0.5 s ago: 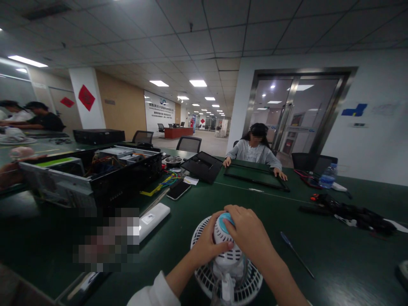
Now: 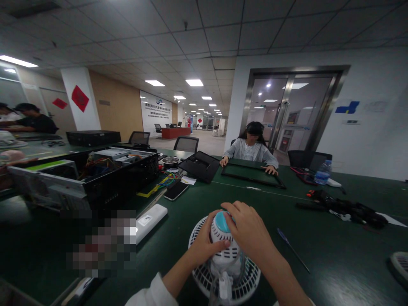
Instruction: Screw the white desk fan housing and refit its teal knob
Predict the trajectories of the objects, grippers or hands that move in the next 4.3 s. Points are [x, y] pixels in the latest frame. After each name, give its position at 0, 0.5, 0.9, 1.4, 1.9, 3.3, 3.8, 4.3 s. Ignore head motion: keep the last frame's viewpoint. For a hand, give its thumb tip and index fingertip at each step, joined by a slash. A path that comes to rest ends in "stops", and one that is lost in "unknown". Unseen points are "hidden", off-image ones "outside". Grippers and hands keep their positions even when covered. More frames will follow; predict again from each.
left hand: [231, 244]/[223, 212] [231, 245]/[224, 213] [231, 244]/[224, 212] [231, 245]/[223, 212] [231, 244]/[223, 213] [214, 253]/[209, 214] unknown
right hand: [227, 214]/[220, 210] [230, 225]/[219, 221] [222, 216]/[220, 217] [224, 212]/[222, 216] [234, 227]/[218, 225] [229, 213]/[226, 214] [230, 227]/[224, 216] [230, 229]/[223, 221]

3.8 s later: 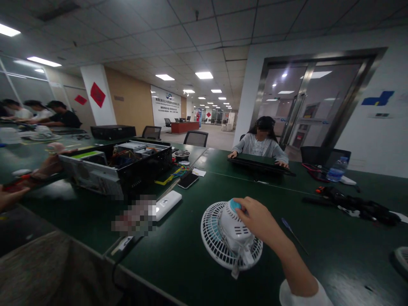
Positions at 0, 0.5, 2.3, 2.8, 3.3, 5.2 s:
white desk fan: [233, 233] [232, 231] [340, 229] [330, 228] [336, 228] [231, 235]
teal fan knob: [235, 205] [237, 205] [389, 279] [386, 277] [383, 276] [325, 254]
right hand: [237, 208]/[232, 201] [238, 210]/[231, 204] [405, 273]/[390, 262] [385, 267]/[375, 258] [381, 268]/[383, 263] [367, 296]/[350, 294]

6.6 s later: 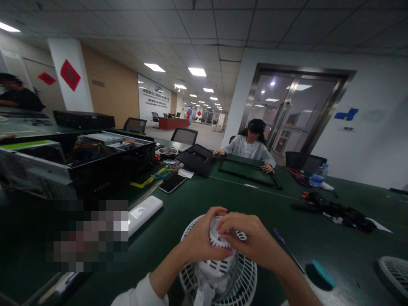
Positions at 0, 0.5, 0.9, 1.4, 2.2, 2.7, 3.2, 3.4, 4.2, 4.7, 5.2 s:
purple-handled screwdriver: [286, 247] [286, 247] [286, 247] [286, 247] [260, 202] [226, 213] [226, 216] [227, 218] [228, 221] [225, 232] [225, 232]
right hand: [222, 235]/[218, 239] [223, 238]/[220, 242] [226, 238]/[218, 246] [278, 222]/[275, 221] [263, 200]/[265, 182] [230, 209]/[225, 191] [228, 211]/[222, 193] [227, 213]/[225, 198] [227, 213]/[222, 206] [227, 211]/[220, 206] [228, 211]/[218, 204]

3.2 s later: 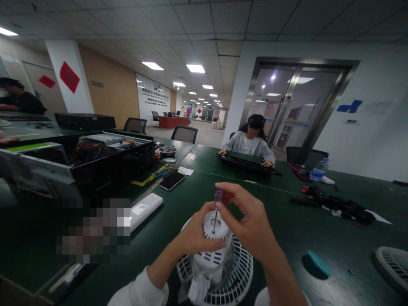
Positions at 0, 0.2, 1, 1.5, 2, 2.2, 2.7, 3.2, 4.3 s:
purple-handled screwdriver: [217, 208] [218, 210] [218, 212] [215, 222] [215, 222] [217, 214] stops
right hand: [221, 204]/[214, 187] [220, 205]/[217, 192] [218, 205]/[213, 199] [218, 204]/[211, 199] [218, 203]/[209, 197] [226, 204]/[209, 190] [225, 206]/[207, 192] [224, 206]/[208, 194] [218, 205]/[211, 199]

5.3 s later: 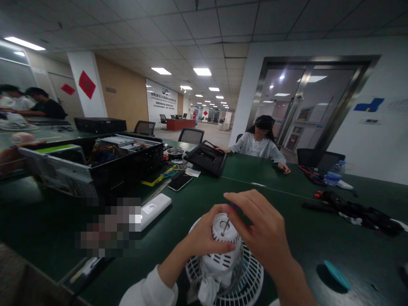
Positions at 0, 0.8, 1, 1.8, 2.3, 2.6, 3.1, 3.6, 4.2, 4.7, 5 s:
right hand: [230, 205]/[222, 198] [234, 209]/[219, 192] [230, 204]/[223, 197] [228, 206]/[222, 194] [228, 204]/[224, 197] [232, 207]/[221, 194] [229, 202]/[226, 196] [227, 204]/[223, 194] [233, 205]/[222, 189] [234, 206]/[221, 191] [228, 203]/[225, 196]

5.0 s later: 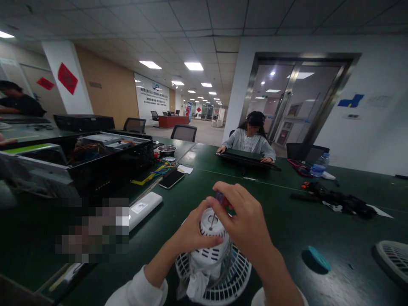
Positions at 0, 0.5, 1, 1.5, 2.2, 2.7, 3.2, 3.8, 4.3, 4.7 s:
right hand: [214, 197]/[212, 190] [216, 194]/[213, 186] [214, 199]/[209, 185] [218, 199]/[211, 177] [216, 198]/[209, 188] [219, 199]/[208, 186] [214, 199]/[210, 193] [214, 199]/[209, 186] [219, 201]/[207, 184] [218, 198]/[212, 182]

